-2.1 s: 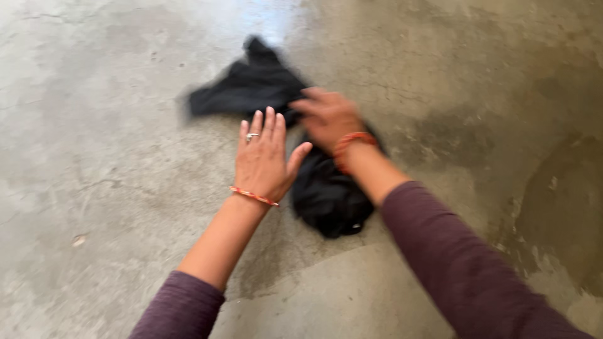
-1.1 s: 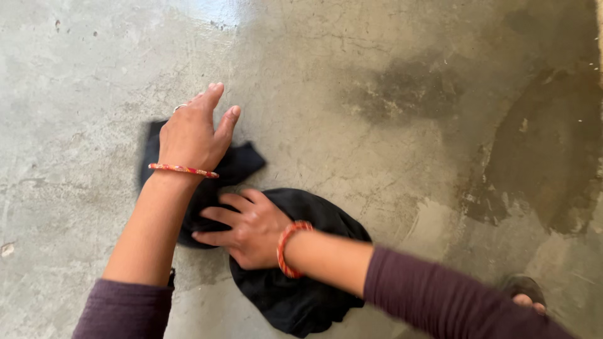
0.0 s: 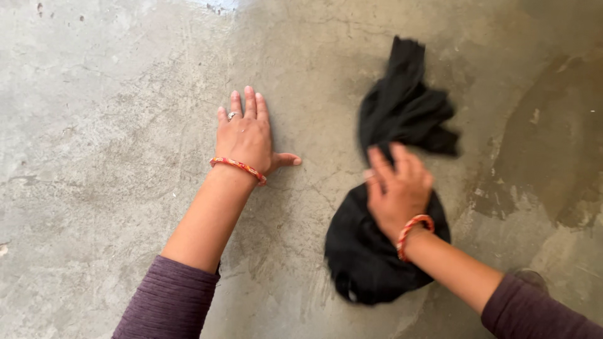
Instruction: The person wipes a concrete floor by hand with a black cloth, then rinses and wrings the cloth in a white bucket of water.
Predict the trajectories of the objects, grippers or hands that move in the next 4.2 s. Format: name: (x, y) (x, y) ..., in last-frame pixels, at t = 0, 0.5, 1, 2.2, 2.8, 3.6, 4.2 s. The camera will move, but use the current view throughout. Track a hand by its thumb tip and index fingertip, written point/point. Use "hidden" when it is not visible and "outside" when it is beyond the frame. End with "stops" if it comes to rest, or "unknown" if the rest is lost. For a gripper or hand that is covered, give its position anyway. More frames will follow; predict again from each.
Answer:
black cloth: (388, 184) (353, 120) (353, 196) (242, 199) (400, 143) (360, 159) (350, 168)
left hand: (299, 165)/(255, 92) (295, 166)/(250, 91) (288, 188)/(261, 97) (235, 174)/(202, 127) (266, 188)/(236, 145) (281, 198)/(271, 151) (280, 214)/(265, 161)
right hand: (374, 169)/(379, 145) (320, 75)/(313, 56) (339, 205)/(319, 188) (215, 177)/(205, 160) (413, 136)/(416, 115) (327, 107)/(322, 89) (309, 151)/(300, 136)

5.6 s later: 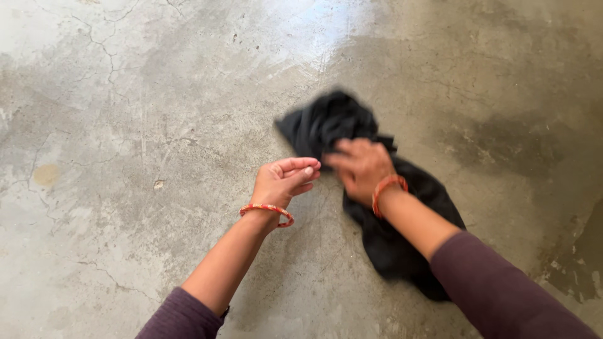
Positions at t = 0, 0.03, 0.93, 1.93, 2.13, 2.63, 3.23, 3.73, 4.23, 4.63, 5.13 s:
black cloth: (377, 188) (379, 184) (352, 172) (355, 216) (391, 152) (505, 195) (425, 226) (422, 227) (456, 221) (601, 278) (593, 270)
left hand: (311, 169)/(315, 163) (311, 168)/(316, 162) (317, 157)/(303, 144) (278, 182)/(279, 129) (284, 185)/(276, 126) (316, 178)/(295, 124) (380, 215)/(386, 146) (372, 213)/(380, 150) (414, 244)/(399, 167) (530, 303)/(529, 215) (521, 294)/(517, 223)
right hand: (338, 176)/(327, 165) (340, 168)/(327, 156) (334, 138)/(325, 131) (329, 207)/(311, 198) (383, 123)/(373, 113) (523, 189)/(537, 175) (405, 215)/(404, 192) (402, 218)/(403, 196) (449, 210)/(441, 193) outside outside

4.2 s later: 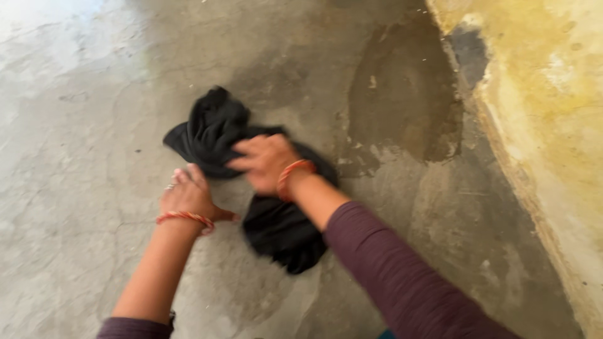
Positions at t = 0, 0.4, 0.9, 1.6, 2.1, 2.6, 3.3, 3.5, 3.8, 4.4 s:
black cloth: (264, 179) (404, 145) (396, 143) (412, 143) (434, 156) (374, 231) (471, 219) (405, 239) (302, 257) outside
left hand: (237, 223)/(186, 167) (352, 204)/(316, 136) (344, 201)/(318, 147) (337, 199)/(306, 135) (347, 202)/(311, 131) (370, 216)/(314, 170) (324, 302)/(293, 214) (329, 298)/(299, 215) (252, 336)/(203, 256) outside
right hand: (253, 174)/(234, 166) (424, 116)/(432, 99) (416, 116)/(426, 99) (440, 123)/(446, 107) (458, 143)/(463, 126) (366, 226)/(360, 215) (469, 217)/(479, 198) (363, 255)/(385, 217) (261, 291)/(262, 247) outside

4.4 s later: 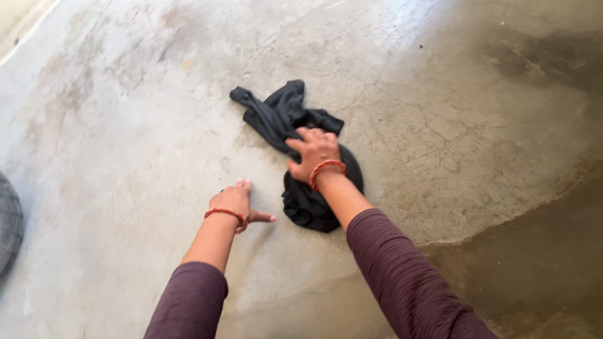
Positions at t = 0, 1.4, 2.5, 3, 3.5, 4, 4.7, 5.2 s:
black cloth: (306, 160) outside outside outside outside outside outside outside
left hand: (272, 224)/(243, 181) outside outside outside outside outside outside outside
right hand: (290, 163)/(289, 142) outside outside outside outside outside outside outside

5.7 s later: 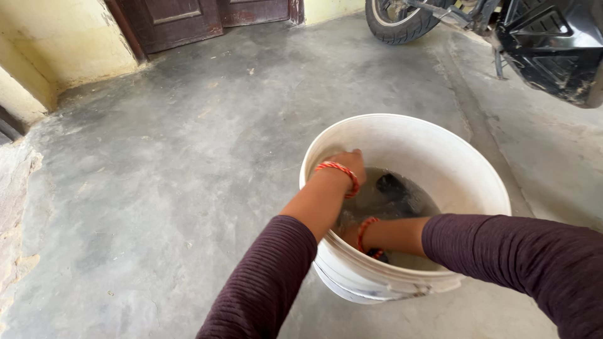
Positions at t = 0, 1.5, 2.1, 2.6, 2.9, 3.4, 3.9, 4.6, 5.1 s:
black cloth: (379, 212) (419, 168) (386, 172) (360, 180) (363, 171) (381, 170) (393, 180) (390, 199) (368, 188)
left hand: (350, 176)/(350, 160) (402, 213)/(381, 184) (352, 133)/(341, 156) (333, 112)/(336, 131) (337, 89)/(331, 109) (339, 103)/(326, 128) (378, 179)/(353, 189) (363, 145)/(357, 128) (338, 191)/(332, 176)
right hand: (362, 257)/(358, 246) (452, 102)/(445, 75) (418, 123)/(415, 109) (398, 194)/(406, 176) (394, 181)/(380, 166) (435, 111)/(423, 113) (410, 113)/(405, 111) (425, 166)/(414, 157) (399, 182)/(386, 147)

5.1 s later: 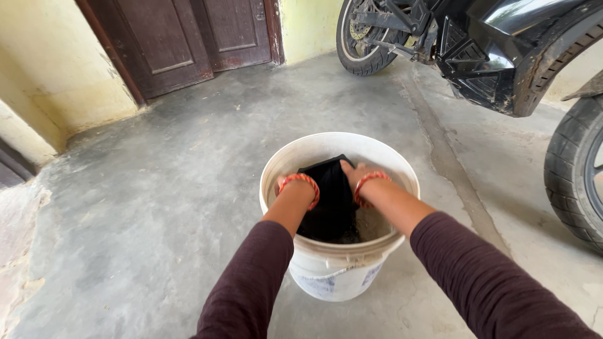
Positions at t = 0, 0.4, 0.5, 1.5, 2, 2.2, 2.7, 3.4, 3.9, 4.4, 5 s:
black cloth: (329, 200) (335, 226) (337, 231) (332, 225) (339, 193) (331, 190) (332, 187) (336, 143) (351, 166) (348, 152) (335, 135)
left hand: (303, 204)/(299, 193) (324, 219)/(321, 211) (327, 225)/(325, 218) (325, 206)/(327, 203) (303, 189)/(308, 186) (291, 175)/(297, 171) (346, 148)/(334, 137) (345, 56)/(338, 54) (258, 151)/(263, 148) (300, 134)/(310, 180) (298, 130)/(318, 131)
right hand: (357, 194)/(346, 165) (340, 239)/(339, 209) (342, 249)/(342, 224) (337, 217)/(341, 215) (386, 180)/(362, 174) (387, 160)/(363, 156) (346, 121)/(334, 114) (315, 203)/(325, 177) (367, 159)/(373, 145) (371, 139)/(353, 74) (367, 119)/(344, 96)

